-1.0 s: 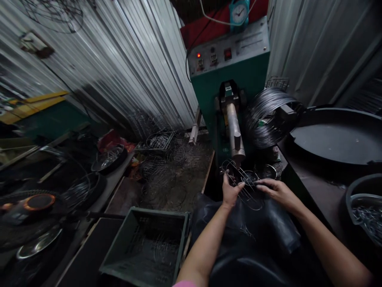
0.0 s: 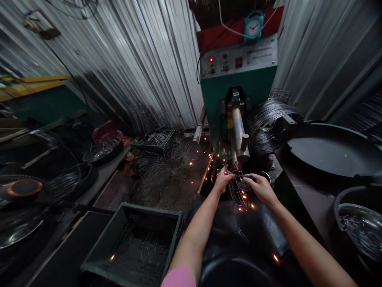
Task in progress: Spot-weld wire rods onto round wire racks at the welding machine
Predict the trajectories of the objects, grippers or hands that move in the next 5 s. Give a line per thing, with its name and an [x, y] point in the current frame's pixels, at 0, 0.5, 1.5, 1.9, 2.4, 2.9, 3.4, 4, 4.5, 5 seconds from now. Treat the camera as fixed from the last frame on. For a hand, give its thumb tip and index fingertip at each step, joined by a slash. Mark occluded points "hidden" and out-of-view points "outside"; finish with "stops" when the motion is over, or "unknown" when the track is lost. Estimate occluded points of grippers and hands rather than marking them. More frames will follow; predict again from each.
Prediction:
round wire rack: [236, 183] [236, 183] [236, 183] [236, 183] [236, 183] [236, 182] [237, 185] [232, 185] [229, 184] [223, 177]
left hand: [238, 175]/[231, 166] [220, 186]/[216, 180] [222, 256]/[229, 251] [222, 236]/[227, 227] [224, 194]/[226, 185] [223, 177]/[221, 166] [227, 199]/[225, 197] unknown
right hand: [243, 178]/[240, 178] [273, 217]/[271, 213] [250, 239]/[249, 240] [257, 242]/[254, 243] [264, 254]/[262, 257] [268, 251]/[269, 252] [265, 243]/[266, 247] [274, 274]/[267, 272] [281, 266]/[272, 257] [280, 249]/[276, 244]

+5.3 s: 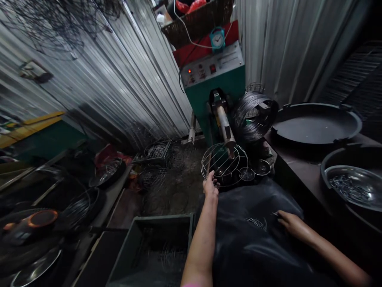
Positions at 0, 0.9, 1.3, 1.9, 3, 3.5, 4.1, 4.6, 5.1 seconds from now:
round wire rack: [224, 165] [225, 157] [226, 157] [225, 157] [225, 153] [225, 154] [227, 155] [229, 155] [226, 158]
left hand: [213, 170]/[211, 176] [213, 160]/[209, 166] [214, 160]/[210, 166] [214, 160]/[210, 165] [215, 156]/[210, 162] [215, 155]/[210, 162] [203, 151]/[205, 157] [210, 153]/[207, 157] [208, 158]/[205, 161]
right hand: [277, 219]/[276, 221] [271, 203]/[270, 203] [269, 208]/[269, 206] [262, 181]/[262, 182] [234, 162]/[234, 164] [233, 160]/[234, 163] [271, 192]/[271, 196] [271, 191]/[270, 190] [273, 194]/[273, 192]

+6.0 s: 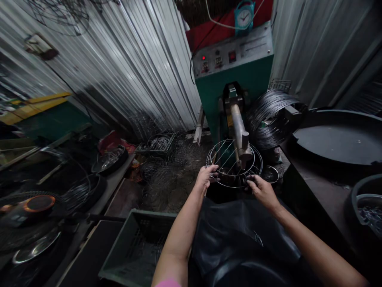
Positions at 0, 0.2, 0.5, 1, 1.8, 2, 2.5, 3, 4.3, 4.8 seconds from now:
right hand: [246, 181]/[246, 181] [246, 179]/[245, 180] [246, 178]/[245, 178] [244, 175]/[243, 176] [262, 193]/[264, 193] [247, 184]/[244, 181] [243, 184]/[241, 183] [252, 182]/[250, 180] [247, 177]/[245, 176] [284, 215]/[281, 209]

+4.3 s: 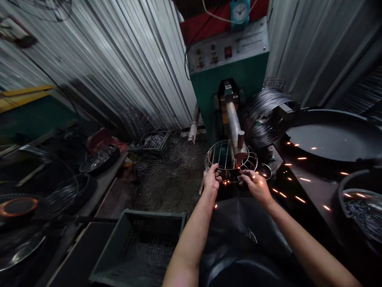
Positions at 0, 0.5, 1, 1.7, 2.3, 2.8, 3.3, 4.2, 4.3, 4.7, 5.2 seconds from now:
left hand: [218, 162]/[212, 168] [213, 157]/[211, 162] [212, 164]/[210, 167] [216, 160]/[210, 163] [216, 159]/[211, 163] [214, 161]/[210, 166] [209, 159]/[209, 164] [217, 167]/[211, 168] stops
right hand: [242, 174]/[240, 173] [277, 210]/[274, 204] [261, 184]/[257, 181] [243, 177]/[241, 177] [242, 173]/[240, 173] [242, 172]/[240, 172] [265, 199]/[261, 198] [243, 178]/[240, 177] [242, 178]/[240, 176] [241, 174]/[238, 173] [242, 177]/[239, 176]

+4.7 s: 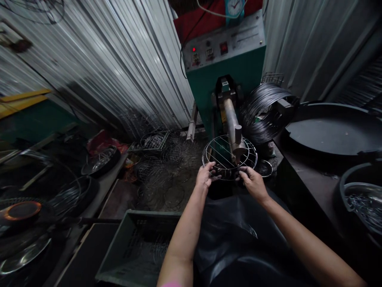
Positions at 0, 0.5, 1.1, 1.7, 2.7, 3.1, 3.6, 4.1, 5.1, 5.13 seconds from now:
left hand: [215, 162]/[210, 165] [214, 163]/[211, 165] [216, 161]/[213, 165] [211, 195]/[215, 196] [234, 259]/[240, 253] [234, 260]/[240, 253] [236, 261]/[241, 253] [236, 259]/[241, 252] [204, 179]/[203, 176] [202, 172]/[201, 171]
right hand: [240, 171]/[237, 170] [241, 174]/[239, 173] [241, 170]/[238, 169] [255, 232]/[256, 228] [257, 235]/[256, 233] [262, 233]/[261, 233] [274, 226]/[274, 224] [275, 217]/[276, 220] [288, 215]/[285, 215] [287, 216]/[286, 215]

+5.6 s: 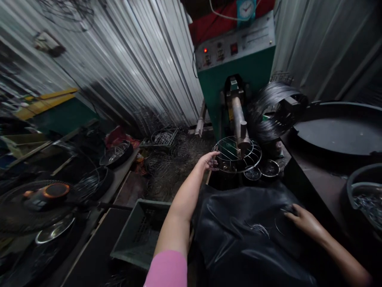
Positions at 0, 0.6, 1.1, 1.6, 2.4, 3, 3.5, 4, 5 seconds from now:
right hand: [284, 210]/[289, 212] [284, 211]/[289, 212] [273, 201]/[277, 205] [244, 168]/[242, 168] [243, 162]/[242, 163] [272, 184]/[270, 183] [268, 180]/[266, 180] [240, 167]/[239, 168] [244, 165]/[243, 165]

